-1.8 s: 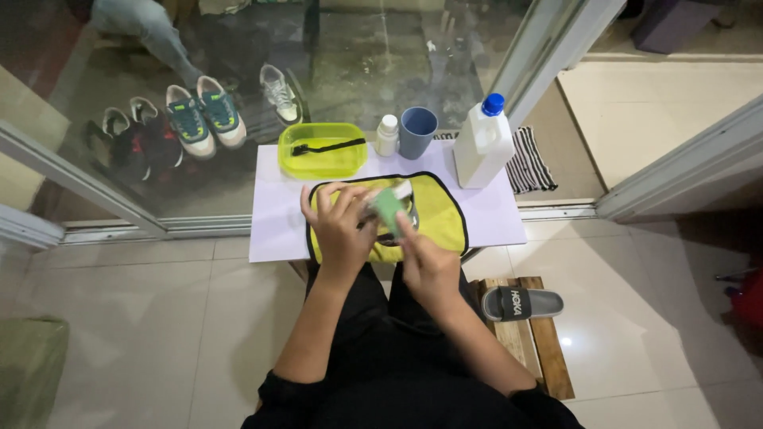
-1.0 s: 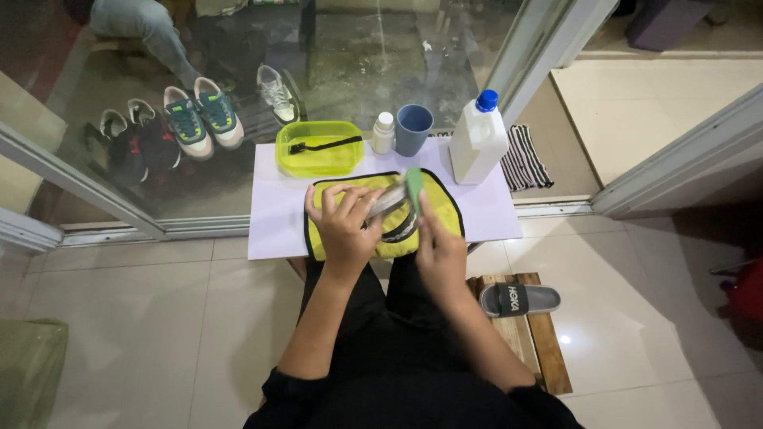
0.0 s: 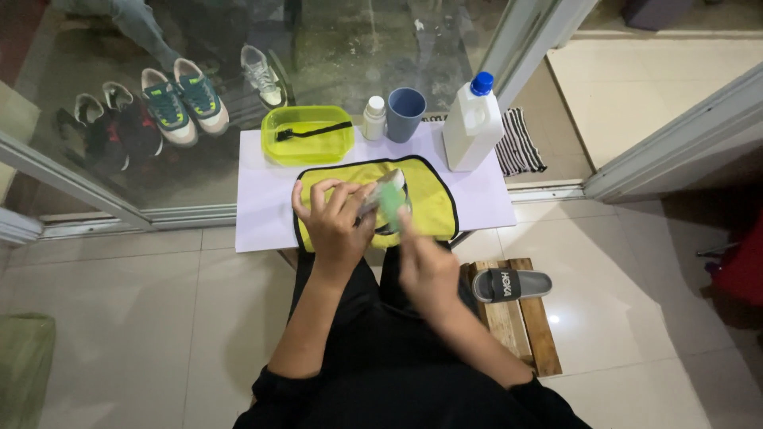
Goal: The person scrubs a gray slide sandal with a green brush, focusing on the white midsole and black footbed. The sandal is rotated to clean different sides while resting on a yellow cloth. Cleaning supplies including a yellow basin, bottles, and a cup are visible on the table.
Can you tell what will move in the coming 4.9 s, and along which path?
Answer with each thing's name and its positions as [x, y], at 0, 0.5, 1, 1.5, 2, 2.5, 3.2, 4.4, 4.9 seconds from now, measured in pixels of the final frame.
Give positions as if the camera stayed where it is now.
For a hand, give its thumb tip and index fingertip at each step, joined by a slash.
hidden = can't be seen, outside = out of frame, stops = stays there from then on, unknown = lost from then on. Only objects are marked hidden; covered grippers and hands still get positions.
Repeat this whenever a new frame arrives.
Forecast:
gray slide sandal with white midsole: [377, 199] [381, 199] [378, 209] [374, 202] [383, 184] stops
green scrub brush: [393, 205] [385, 218] [412, 192] [396, 202] [398, 199] [399, 201] [414, 199] [408, 198] [412, 190]
left hand: [371, 197]/[375, 187] [373, 208]/[380, 188] [364, 207]/[375, 193] [370, 202]/[373, 190] [381, 185]/[386, 181] [381, 197]/[394, 182] [380, 192]/[388, 183] [386, 187]/[392, 184] [387, 187]/[390, 180]
right hand: [407, 238]/[401, 215] [396, 247]/[393, 228] [413, 224]/[411, 198] [408, 240]/[405, 214] [412, 230]/[406, 215] [411, 230]/[407, 211] [417, 233]/[417, 208] [414, 227]/[410, 205] [416, 221]/[417, 201]

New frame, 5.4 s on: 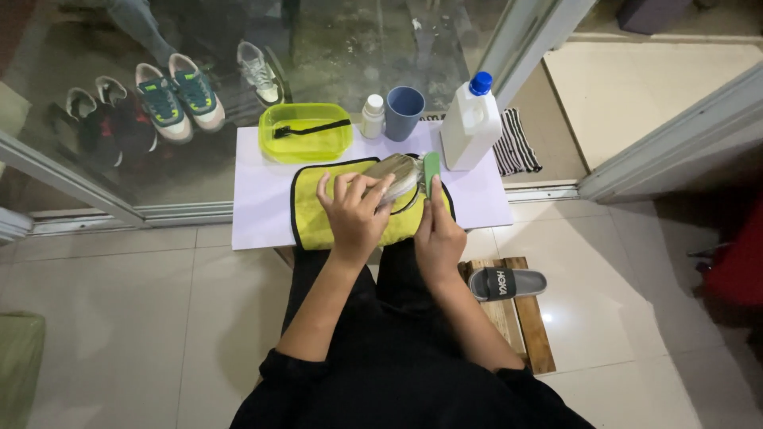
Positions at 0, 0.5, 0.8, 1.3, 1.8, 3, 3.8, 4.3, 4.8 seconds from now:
gray slide sandal with white midsole: [385, 182] [384, 182] [388, 182] [384, 181] [385, 182] [387, 184] [382, 170] [387, 169] [393, 167]
green scrub brush: [430, 174] [419, 191] [392, 213] [409, 199] [424, 185] [431, 176] [398, 194] [398, 171] [389, 186]
left hand: [388, 186]/[392, 178] [392, 188]/[391, 178] [395, 189]/[392, 181] [379, 189]/[386, 179] [384, 190]/[388, 178] [388, 195]/[394, 189] [380, 191]/[357, 162] [390, 189]/[377, 187] [380, 191]/[371, 195]
right hand: [429, 204]/[433, 180] [420, 220]/[421, 201] [399, 242]/[397, 223] [414, 228]/[415, 207] [425, 218]/[427, 193] [436, 200]/[437, 177] [404, 216]/[402, 193] [413, 198]/[407, 179] [406, 216]/[395, 194]

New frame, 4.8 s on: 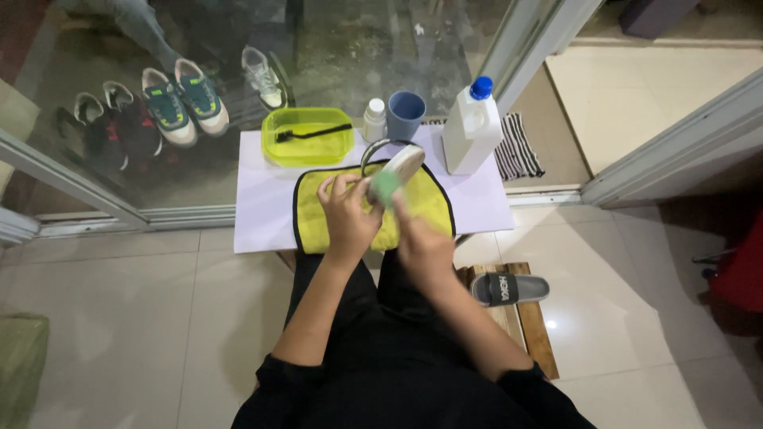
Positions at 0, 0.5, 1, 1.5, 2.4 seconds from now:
green scrub brush: [387, 189] [396, 178] [393, 178] [383, 185] [390, 174]
right hand: [404, 219]/[394, 197] [407, 207]/[400, 182] [400, 211]/[394, 189] [394, 213]/[387, 189] [388, 209]/[385, 177]

